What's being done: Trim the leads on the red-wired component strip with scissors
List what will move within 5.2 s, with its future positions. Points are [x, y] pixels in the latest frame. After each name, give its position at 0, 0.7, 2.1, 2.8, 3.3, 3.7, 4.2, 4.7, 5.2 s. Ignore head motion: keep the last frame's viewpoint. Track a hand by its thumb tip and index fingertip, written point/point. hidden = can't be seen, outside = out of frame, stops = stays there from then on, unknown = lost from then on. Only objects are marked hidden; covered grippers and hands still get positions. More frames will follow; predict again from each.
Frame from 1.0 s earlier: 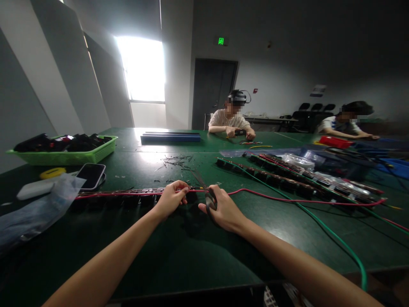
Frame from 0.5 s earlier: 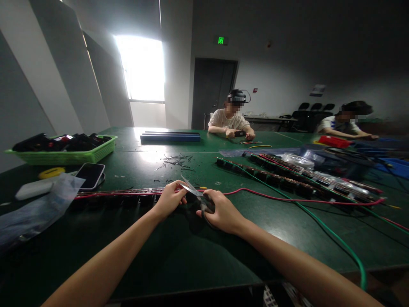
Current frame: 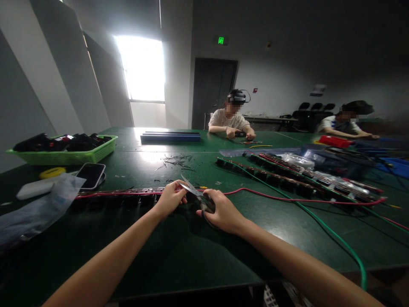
right hand: [199, 212]/[202, 195] [199, 213]/[201, 195] [198, 213]/[201, 200] [202, 203]/[205, 194] [200, 207]/[205, 193] [198, 212]/[201, 195] stops

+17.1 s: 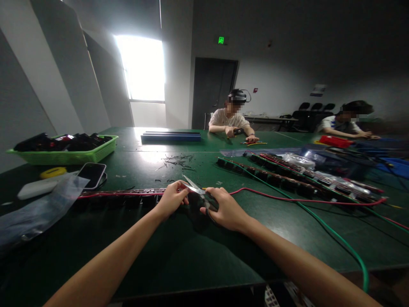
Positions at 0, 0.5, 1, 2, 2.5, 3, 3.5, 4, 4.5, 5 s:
black-handled scissors: [203, 194] [202, 195] [201, 195] [201, 195] [201, 195] [209, 188] [204, 196] stops
right hand: [203, 210]/[204, 193] [203, 211]/[203, 194] [202, 211]/[202, 195] [201, 210]/[201, 195] [201, 210]/[201, 195] [207, 200]/[210, 192] [204, 210]/[205, 195] [203, 212]/[204, 195] stops

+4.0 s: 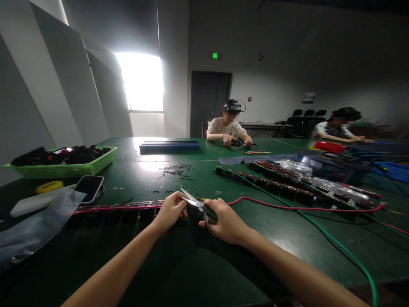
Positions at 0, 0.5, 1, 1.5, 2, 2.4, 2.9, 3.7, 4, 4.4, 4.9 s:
black-handled scissors: [201, 207] [200, 207] [200, 208] [200, 207] [205, 199] [204, 200] [200, 206] stops
right hand: [202, 224]/[202, 206] [200, 224]/[201, 205] [199, 225]/[201, 207] [199, 225]/[199, 207] [204, 211]/[205, 200] [203, 216]/[206, 202] [200, 224]/[202, 205] stops

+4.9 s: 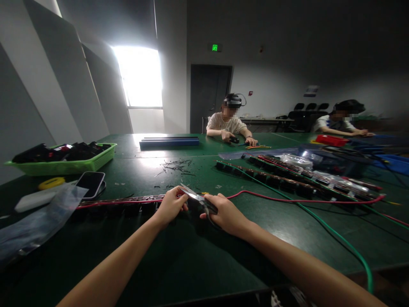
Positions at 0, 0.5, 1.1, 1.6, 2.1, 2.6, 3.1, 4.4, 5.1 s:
right hand: [201, 217]/[201, 200] [202, 215]/[201, 200] [203, 213]/[203, 200] [204, 208]/[206, 198] [203, 213]/[205, 199] stops

